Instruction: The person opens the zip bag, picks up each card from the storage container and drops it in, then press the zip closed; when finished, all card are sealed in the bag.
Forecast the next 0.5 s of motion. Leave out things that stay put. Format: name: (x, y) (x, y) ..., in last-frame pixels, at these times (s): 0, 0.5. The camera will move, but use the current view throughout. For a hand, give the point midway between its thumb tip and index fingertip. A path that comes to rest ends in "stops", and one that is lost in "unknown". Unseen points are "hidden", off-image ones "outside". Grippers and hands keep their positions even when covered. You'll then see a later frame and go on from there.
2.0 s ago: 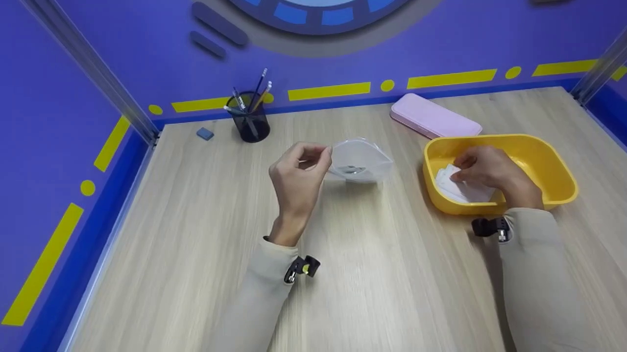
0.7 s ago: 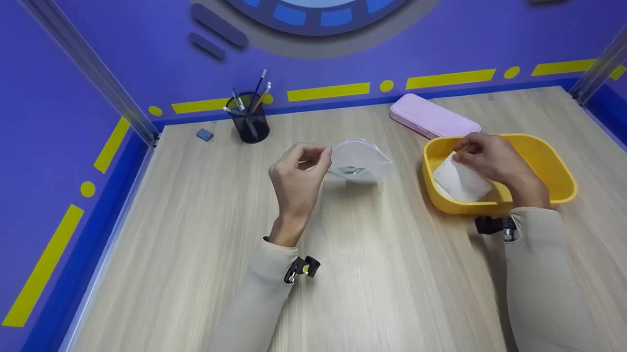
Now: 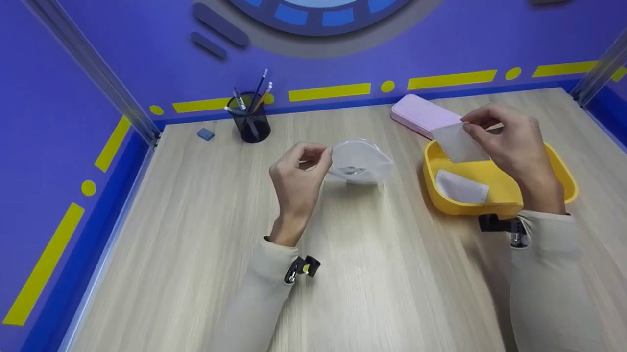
white card: (459, 143) (435, 125)

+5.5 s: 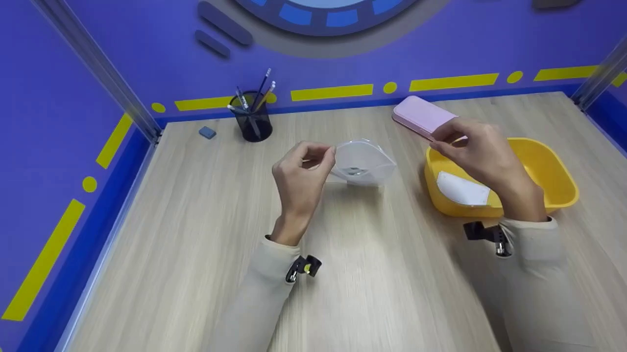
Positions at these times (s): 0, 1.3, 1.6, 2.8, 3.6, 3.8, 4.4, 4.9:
white card: (463, 190) (463, 190) (462, 190) (465, 182) (471, 158) (468, 149) (441, 123) (413, 122)
right hand: (435, 148) (451, 173) (450, 178) (454, 169) (470, 137) (472, 129) (470, 114) (454, 123)

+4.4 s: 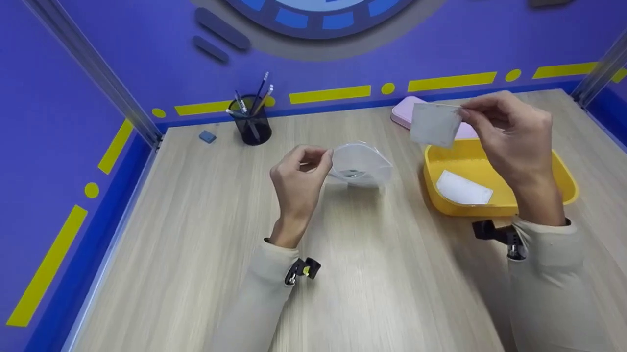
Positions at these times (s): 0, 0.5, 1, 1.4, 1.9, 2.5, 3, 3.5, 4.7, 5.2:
white card: (435, 124) (406, 124) (386, 131) (370, 143) (364, 152) (360, 161) hidden hidden hidden hidden
right hand: (466, 114) (448, 123) (433, 133) (411, 145) (395, 152) (385, 158) (385, 166) (415, 150) (448, 166) (450, 179)

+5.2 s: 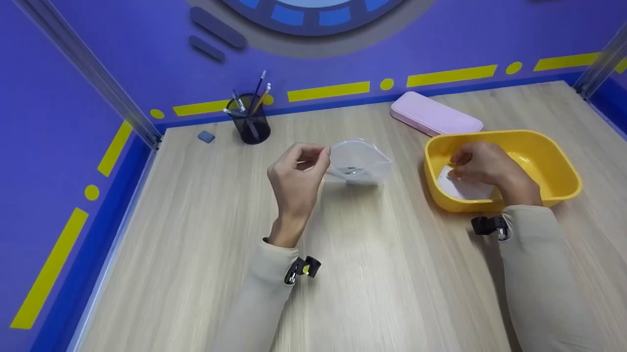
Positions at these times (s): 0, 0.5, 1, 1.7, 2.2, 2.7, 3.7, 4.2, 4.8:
white card: (464, 186) (464, 186) (467, 181) (466, 159) (454, 143) hidden (384, 126) (362, 140) (349, 154)
right hand: (451, 175) (452, 181) (456, 171) (462, 140) (464, 127) (456, 119) (437, 122) (415, 138) (398, 146)

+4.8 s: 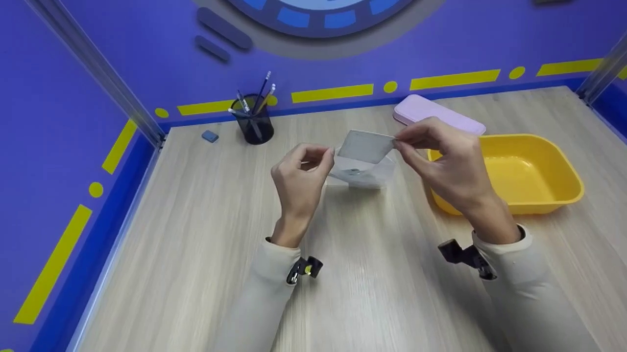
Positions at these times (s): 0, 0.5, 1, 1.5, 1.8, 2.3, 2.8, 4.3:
clear zip bag: (362, 169) (361, 169) (359, 166) (358, 162) (358, 162) (366, 166) (373, 178) (381, 194)
white card: (366, 147) (362, 154) (360, 164) hidden hidden hidden hidden hidden
left hand: (333, 154) (332, 155) (332, 155) (333, 154) (332, 155) (337, 155) (346, 154) (365, 169)
right hand: (402, 147) (391, 154) (385, 162) (386, 166) (385, 169) (395, 156) (404, 142) (379, 169)

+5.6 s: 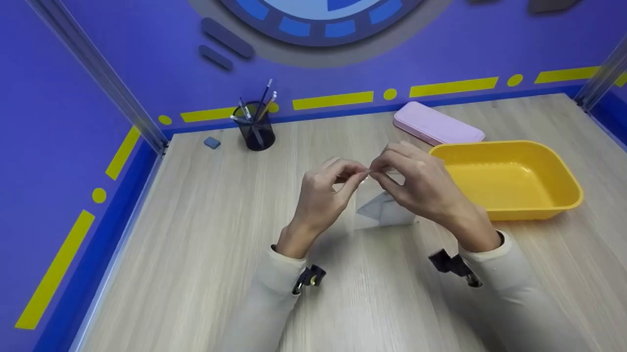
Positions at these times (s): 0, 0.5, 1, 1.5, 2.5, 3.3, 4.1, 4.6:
clear zip bag: (381, 202) (380, 202) (379, 199) (375, 195) (371, 185) stops
left hand: (368, 177) (364, 178) (359, 175) (352, 171) (343, 167) (340, 166) stops
right hand: (377, 178) (377, 178) (385, 173) (395, 167) (407, 160) (413, 158) stops

